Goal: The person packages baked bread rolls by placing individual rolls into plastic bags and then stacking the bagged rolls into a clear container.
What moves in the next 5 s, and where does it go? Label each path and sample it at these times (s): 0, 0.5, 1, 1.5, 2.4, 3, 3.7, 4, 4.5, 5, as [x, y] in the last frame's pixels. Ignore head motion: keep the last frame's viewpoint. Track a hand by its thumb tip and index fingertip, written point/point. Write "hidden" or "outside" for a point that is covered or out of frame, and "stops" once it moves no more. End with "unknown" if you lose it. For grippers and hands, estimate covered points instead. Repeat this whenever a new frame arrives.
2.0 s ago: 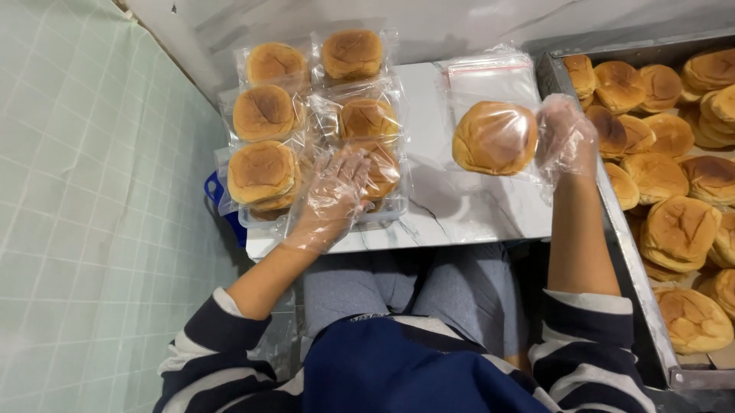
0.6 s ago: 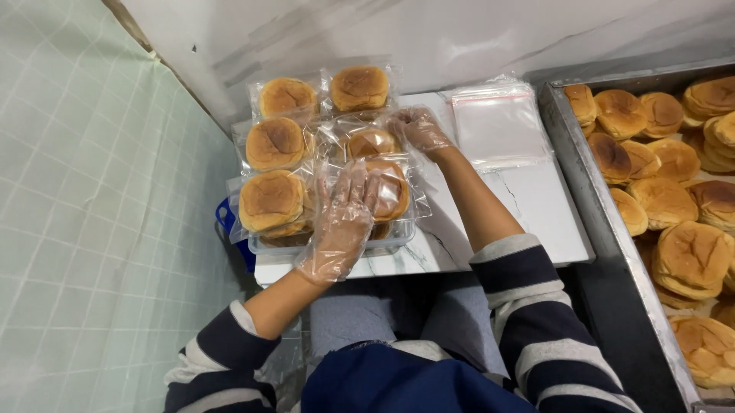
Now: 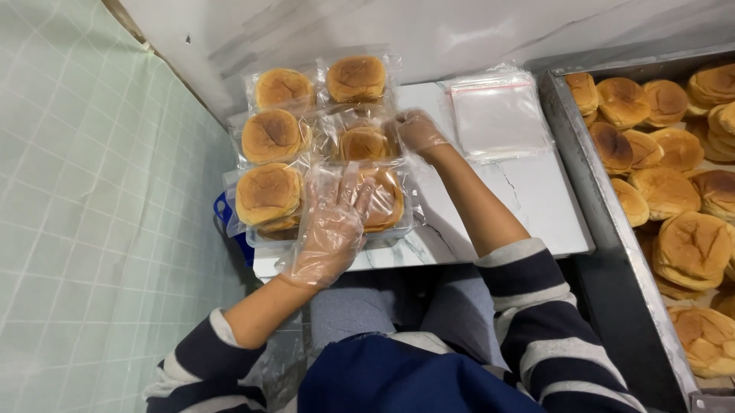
bagged bread roll: [374, 197] [375, 185] [375, 189] [369, 194] [387, 209] [490, 211] [592, 225] [576, 218] [561, 223] [512, 227]
left hand: [366, 243]/[370, 182] [369, 216]/[362, 171] [373, 224]/[358, 190] [357, 234]/[339, 200] [386, 204]/[347, 168] [422, 178]/[414, 152] [542, 180]/[542, 180] [524, 175]/[521, 177] [502, 184]/[500, 186] [469, 199]/[461, 191]
right hand: [389, 124]/[388, 129] [393, 115]/[391, 117] [399, 214]/[421, 160] [387, 207]/[408, 165] [423, 169]/[423, 171] [535, 171]/[538, 180] [630, 225]/[646, 242] [617, 227]/[622, 215] [589, 229]/[592, 230] [541, 204]/[541, 202]

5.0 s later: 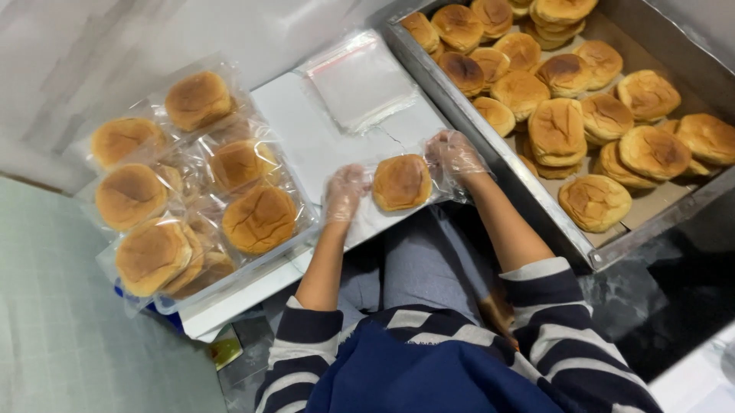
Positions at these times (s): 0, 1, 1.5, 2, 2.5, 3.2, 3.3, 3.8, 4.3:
bagged bread roll: [402, 182] [372, 184] stops
bagged bread roll: [242, 164] [237, 166] [252, 158] [248, 160] [249, 164] [251, 161] [253, 163] [259, 171] [257, 174]
left hand: [363, 171]/[354, 167] [156, 177]/[160, 172] [201, 157]/[196, 153] [187, 154]/[195, 162] [178, 156]/[189, 172] [237, 178]/[230, 157] [247, 183]/[237, 159] [253, 186]/[235, 176] [242, 186]/[237, 188]
right hand: [425, 149]/[426, 147] [238, 116]/[240, 116] [260, 112]/[263, 108] [273, 112]/[281, 105] [281, 127]/[272, 125] [270, 124]/[276, 132] [268, 123]/[277, 134] [250, 121]/[242, 114] [255, 126]/[254, 126]

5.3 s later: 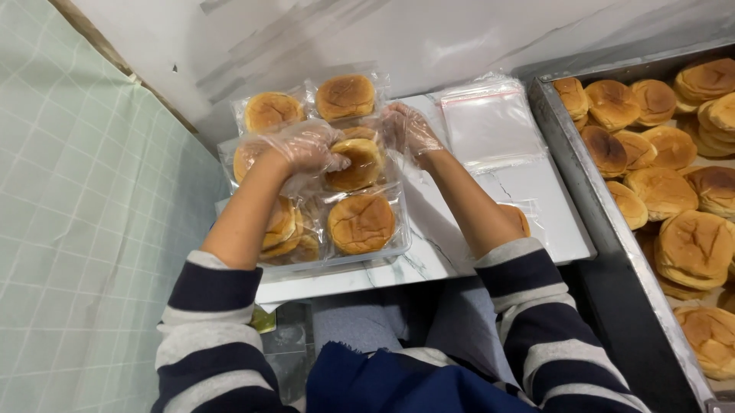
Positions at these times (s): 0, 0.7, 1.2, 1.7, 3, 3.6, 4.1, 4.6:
bagged bread roll: [506, 223] [506, 223] [506, 223] [499, 237] [365, 235] [360, 237] [372, 235] [364, 234]
bagged bread roll: [362, 223] [362, 223] [362, 223] [362, 223] [357, 186] [358, 190] [365, 186] [361, 192]
left hand: [344, 169]/[337, 161] [326, 143]/[322, 145] [337, 202]/[340, 197] [338, 206]/[342, 211] [328, 172]/[328, 182] [337, 193]/[336, 177] [365, 253]/[346, 198] [347, 249]/[322, 196]
right hand: [383, 116]/[380, 117] [394, 115]/[390, 109] [508, 192]/[504, 183] [530, 216]/[525, 206] [396, 196]/[400, 202] [366, 240]/[359, 202] [360, 174]/[360, 159] [368, 196]/[370, 175]

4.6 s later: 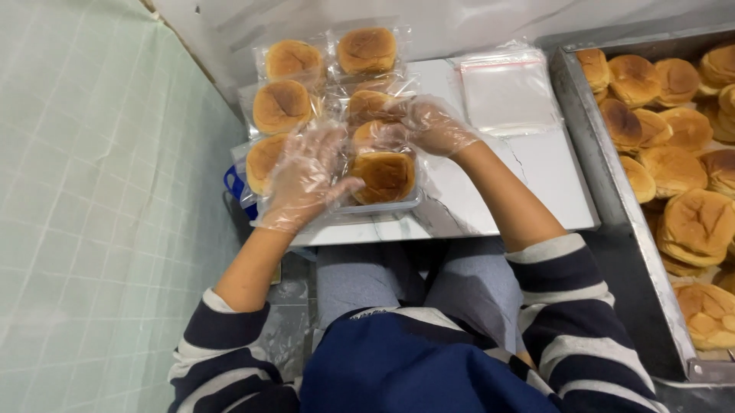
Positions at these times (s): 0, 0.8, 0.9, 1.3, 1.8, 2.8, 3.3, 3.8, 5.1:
bagged bread roll: [382, 178] [382, 178] [382, 178] [382, 178] [382, 178] [384, 178] [382, 182] [355, 178] [355, 178]
bagged bread roll: [273, 164] [279, 162] [278, 165] [282, 161] [283, 164] [284, 166] [284, 166] [284, 166] [287, 186]
left hand: [363, 186]/[344, 132] [257, 147]/[257, 152] [256, 147]/[256, 153] [261, 141]/[253, 146] [266, 156]/[248, 150] [381, 183]/[376, 161] [380, 180]/[364, 166] [252, 138]/[231, 125] [290, 212]/[257, 171]
right hand: [386, 138]/[389, 120] [333, 163]/[326, 158] [327, 204]/[311, 187] [312, 197]/[304, 192] [328, 207]/[308, 201] [401, 175]/[403, 159] [415, 160]/[411, 159] [404, 147]/[404, 143] [314, 214]/[289, 156]

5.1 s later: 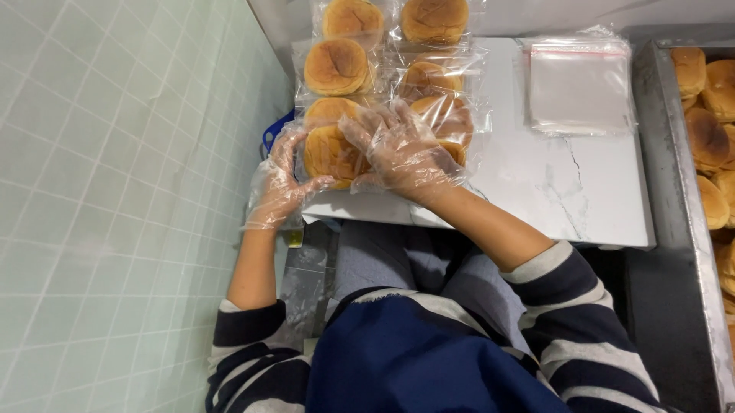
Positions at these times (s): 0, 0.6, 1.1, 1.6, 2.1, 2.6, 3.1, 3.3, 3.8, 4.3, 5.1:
left hand: [334, 181]/[305, 134] [333, 180]/[283, 104] [318, 159]/[310, 143] [314, 158]/[302, 152] [325, 142]/[293, 102] [436, 163]/[445, 131] [442, 151]/[420, 143] [427, 138]/[409, 122] [308, 52]/[298, 67] [322, 51]/[313, 56] [323, 43]/[323, 54]
right hand: [358, 187]/[342, 123] [351, 179]/[352, 135] [341, 168]/[347, 144] [379, 126]/[382, 103] [509, 103]/[507, 94] [457, 158]/[466, 148] [471, 147]/[467, 150] [471, 146]/[465, 150] [486, 122]/[479, 134] outside/[441, 0] [356, 49]/[369, 36]

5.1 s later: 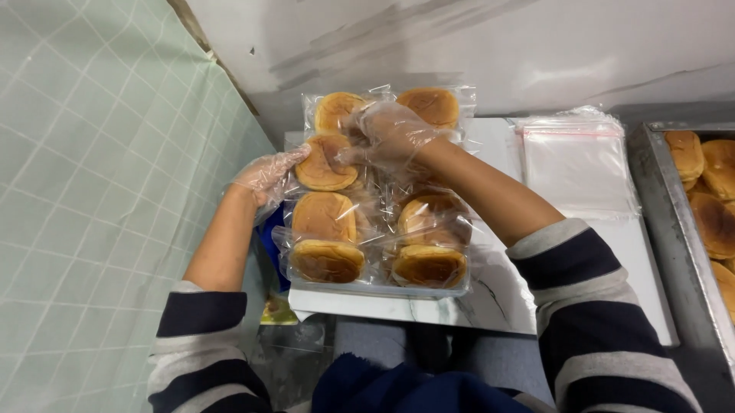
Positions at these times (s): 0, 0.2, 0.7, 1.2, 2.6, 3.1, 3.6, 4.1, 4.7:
left hand: [311, 151]/[312, 154] [315, 157]/[320, 159] [329, 177]/[333, 158] [304, 146]/[313, 139] [261, 212]/[266, 201] [297, 295]/[274, 270] [302, 288]/[281, 267] [319, 311]/[294, 286] [312, 296]/[292, 273]
right hand: [345, 162]/[358, 148] [346, 168]/[353, 145] [347, 181]/[348, 152] [346, 184]/[360, 145] [425, 159]/[426, 138] [572, 290]/[590, 288] [556, 292]/[573, 293] [565, 291]/[578, 284] [555, 287]/[570, 283]

